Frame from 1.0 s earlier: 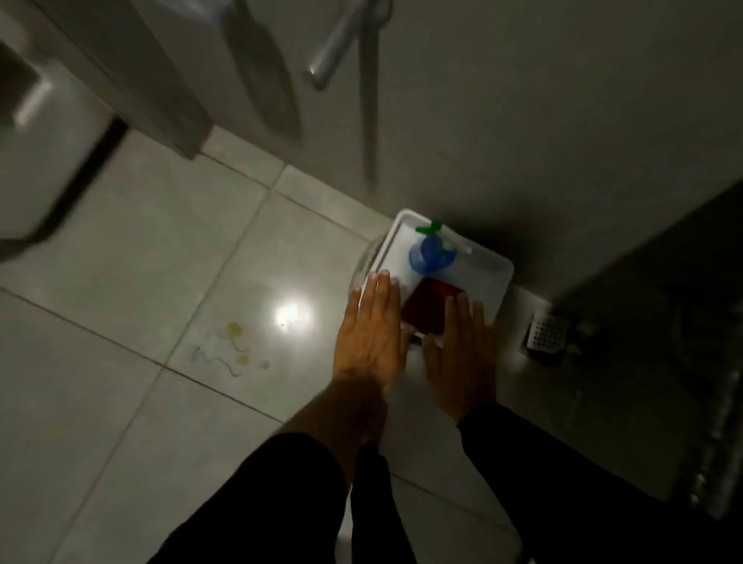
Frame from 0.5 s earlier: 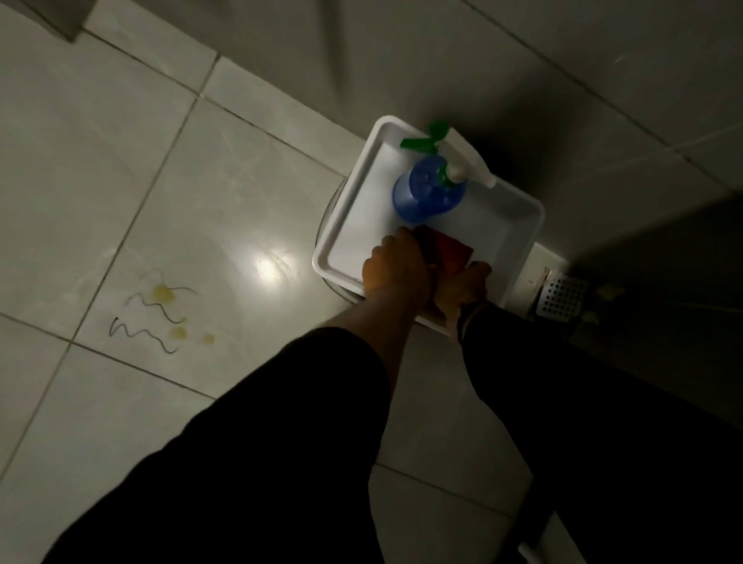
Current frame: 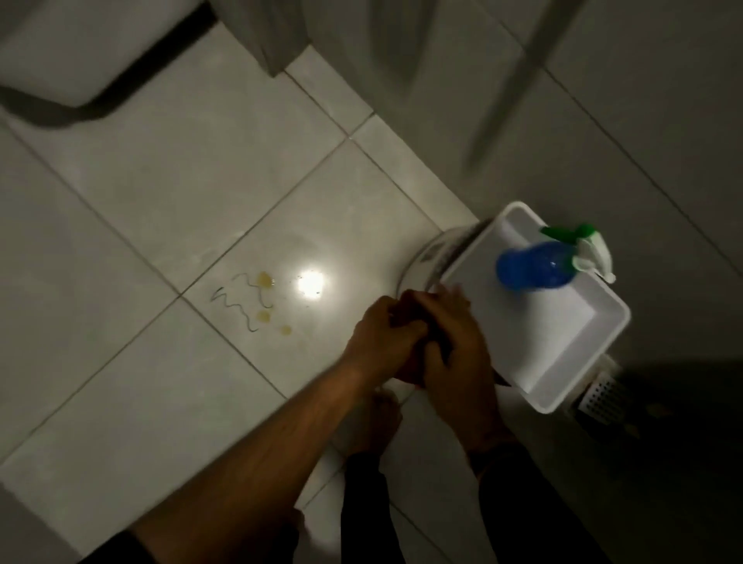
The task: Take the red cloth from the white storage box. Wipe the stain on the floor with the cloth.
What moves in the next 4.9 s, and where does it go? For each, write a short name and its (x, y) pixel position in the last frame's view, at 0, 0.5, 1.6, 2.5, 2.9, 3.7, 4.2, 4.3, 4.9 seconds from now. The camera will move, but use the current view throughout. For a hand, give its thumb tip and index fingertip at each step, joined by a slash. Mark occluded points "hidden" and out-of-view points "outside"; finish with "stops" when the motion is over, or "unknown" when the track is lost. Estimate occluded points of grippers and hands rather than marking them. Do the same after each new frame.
red cloth: (416, 337) (258, 308) (220, 317) (267, 250) (258, 236) (274, 277) (243, 267) (215, 278) (251, 257)
left hand: (426, 322)/(413, 317) (211, 306)/(241, 312) (205, 344)/(183, 326) stops
right hand: (430, 335)/(416, 293) (243, 314)/(256, 288) (223, 334)/(211, 305) (267, 269)/(274, 235) (253, 256)/(257, 221) (265, 291)/(271, 257) (240, 283)/(240, 247) (225, 306)/(212, 272) (259, 274)/(254, 241)

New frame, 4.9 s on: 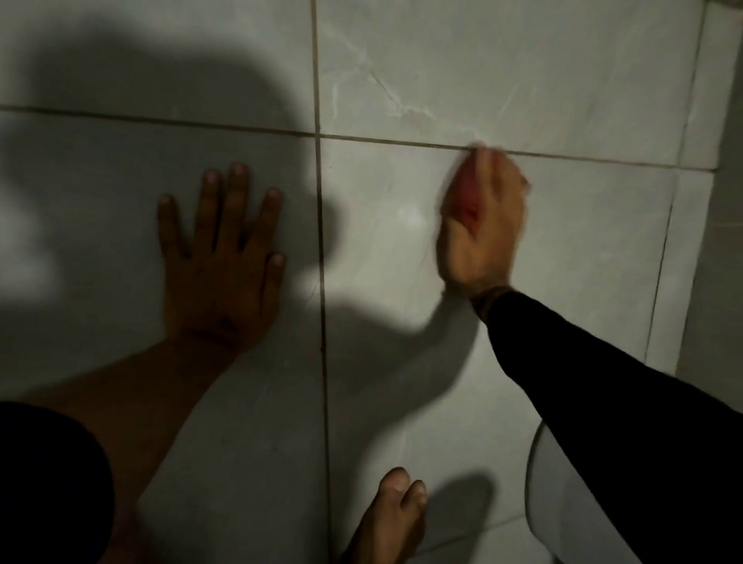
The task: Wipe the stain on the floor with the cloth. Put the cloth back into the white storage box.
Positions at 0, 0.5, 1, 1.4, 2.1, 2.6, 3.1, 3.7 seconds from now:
red cloth: (478, 194) (356, 326) (362, 189) (491, 312) (333, 332) (598, 537) outside outside
left hand: (270, 253)/(259, 188) (270, 255)/(260, 187) (270, 254)/(262, 187) (269, 253)/(260, 188) (277, 258)/(266, 192) (611, 503)/(618, 538) outside outside
right hand: (454, 227)/(495, 174) (327, 352)/(332, 290) (321, 250)/(337, 183) (471, 300)/(502, 270) (291, 370)/(312, 297) (656, 540)/(586, 485) outside outside

